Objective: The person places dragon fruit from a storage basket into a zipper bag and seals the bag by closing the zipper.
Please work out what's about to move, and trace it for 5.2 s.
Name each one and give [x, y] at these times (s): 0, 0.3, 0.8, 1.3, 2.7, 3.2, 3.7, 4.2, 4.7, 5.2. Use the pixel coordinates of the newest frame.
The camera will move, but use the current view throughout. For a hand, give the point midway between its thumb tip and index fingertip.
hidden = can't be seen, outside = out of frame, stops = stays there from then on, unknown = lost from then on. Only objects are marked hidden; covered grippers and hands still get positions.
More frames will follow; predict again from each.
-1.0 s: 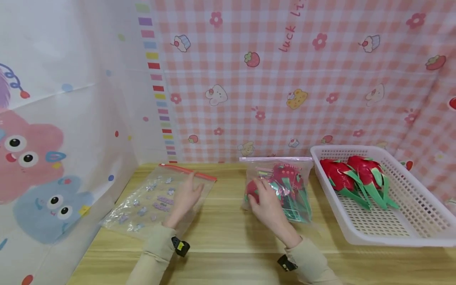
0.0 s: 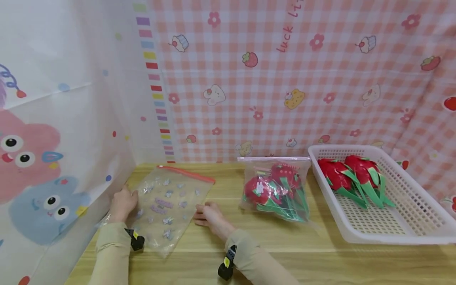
clear zipper bag with red zip: [162, 208] [167, 211] [171, 209] [184, 194] [218, 185] [218, 192] [225, 203] [221, 202] [219, 196] [222, 194]
left hand: [135, 186] [140, 188] [139, 189] [148, 181] [201, 142] [205, 146] [217, 152] [221, 152] [202, 163] [207, 162]
right hand: [201, 202] [200, 204] [204, 199] [221, 184] [254, 191] [253, 181] [229, 152] [228, 156] [246, 159] [253, 162]

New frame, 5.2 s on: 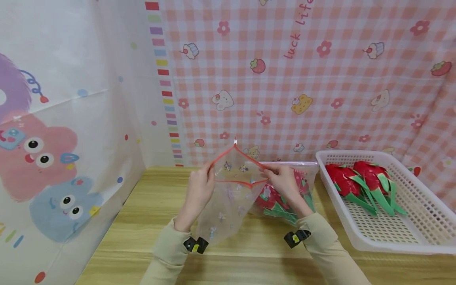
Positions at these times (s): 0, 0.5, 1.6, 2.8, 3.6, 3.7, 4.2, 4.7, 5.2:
clear zipper bag with red zip: [229, 196] [233, 196] [232, 195] [233, 196] [232, 195] [231, 195] [231, 195] [228, 204] [228, 210]
red dragon fruit with green leaves: [346, 182] [346, 182] [341, 178] [343, 164] [324, 150] [317, 150] [281, 162] [255, 173] [249, 178]
left hand: [214, 165] [222, 163] [223, 163] [223, 163] [223, 163] [223, 163] [224, 163] [226, 164] [230, 166]
right hand: [260, 166] [261, 165] [331, 173] [334, 161] [315, 150] [309, 151] [274, 161] [249, 166] [244, 165]

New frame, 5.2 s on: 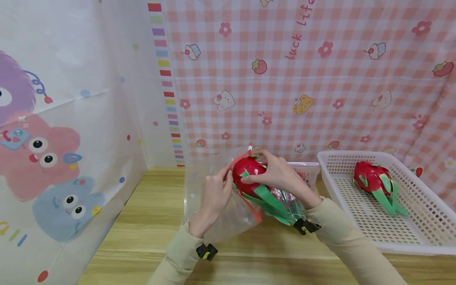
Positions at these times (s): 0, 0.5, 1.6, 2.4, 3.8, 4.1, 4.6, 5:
clear zipper bag with red zip: [229, 210] [216, 202] [193, 195] [219, 211] [231, 204] [222, 195] [227, 197] [231, 195]
red dragon fruit with green leaves: [251, 178] [249, 177] [240, 183] [223, 209] [230, 212] [225, 205] stops
left hand: [231, 166] [232, 170] [225, 172] [207, 170] [209, 197] [192, 172] [204, 175] [208, 176]
right hand: [246, 165] [249, 161] [238, 170] [247, 186] [248, 161] [246, 155] [250, 162] [258, 163]

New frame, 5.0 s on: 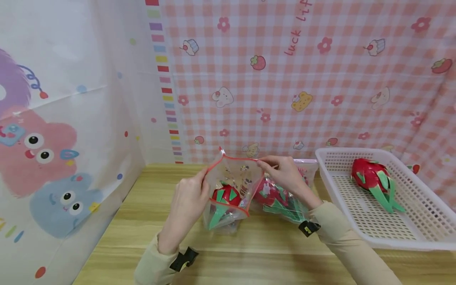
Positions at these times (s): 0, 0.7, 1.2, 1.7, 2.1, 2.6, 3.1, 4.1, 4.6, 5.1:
clear zipper bag with red zip: [229, 192] [230, 191] [229, 191] [229, 191] [229, 191] [229, 190] [230, 191] [228, 191] [227, 193] [224, 205]
red dragon fruit with green leaves: [371, 176] [366, 177] [368, 174] [364, 175] [363, 174] [365, 163] [353, 149] [291, 151] [256, 161] [229, 180]
right hand: [257, 160] [349, 148] [363, 165] [359, 171] [356, 169] [356, 158] [345, 148] [287, 156] [256, 165] [227, 178]

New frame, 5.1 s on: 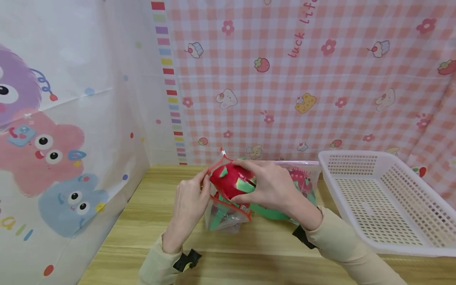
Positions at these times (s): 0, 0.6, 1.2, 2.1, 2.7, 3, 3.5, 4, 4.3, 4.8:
clear zipper bag with red zip: [228, 206] [228, 210] [227, 208] [221, 198] [221, 206] [222, 205] [223, 197] [221, 186] [224, 195] [224, 193]
red dragon fruit with green leaves: [225, 208] [225, 208] [225, 208] [229, 214] [228, 224] [228, 221] [233, 216] [225, 204] [225, 215] [225, 214]
red dragon fruit with green leaves: [234, 180] [229, 181] [228, 175] [212, 182] [215, 195] [215, 193] [220, 181] [227, 171] [229, 181] [232, 181]
left hand: [209, 171] [212, 173] [212, 173] [190, 159] [201, 167] [197, 171] [194, 196] [184, 173] [198, 172] [189, 164]
right hand: [231, 179] [225, 174] [226, 168] [247, 164] [227, 154] [237, 157] [248, 155] [261, 152] [255, 166] [265, 160]

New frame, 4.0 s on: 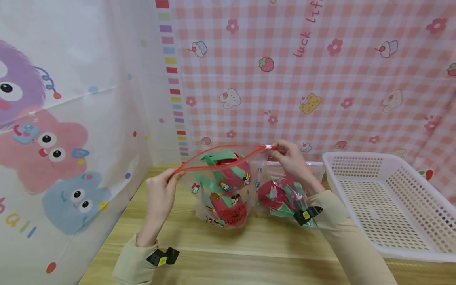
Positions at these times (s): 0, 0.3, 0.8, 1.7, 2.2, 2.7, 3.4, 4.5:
clear zipper bag with red zip: [224, 187] [227, 195] [226, 194] [224, 197] [223, 197] [225, 193] [224, 195] [228, 191]
red dragon fruit with green leaves: [228, 208] [227, 219] [227, 218] [222, 218] [222, 218] [223, 213] [224, 217] [211, 190]
red dragon fruit with green leaves: [229, 172] [232, 182] [235, 181] [233, 184] [233, 183] [234, 180] [236, 182] [239, 187]
left hand: [187, 173] [200, 173] [192, 164] [190, 165] [190, 164] [200, 164] [184, 164] [197, 196]
right hand: [265, 152] [258, 167] [268, 161] [268, 168] [267, 167] [259, 168] [268, 162] [275, 179]

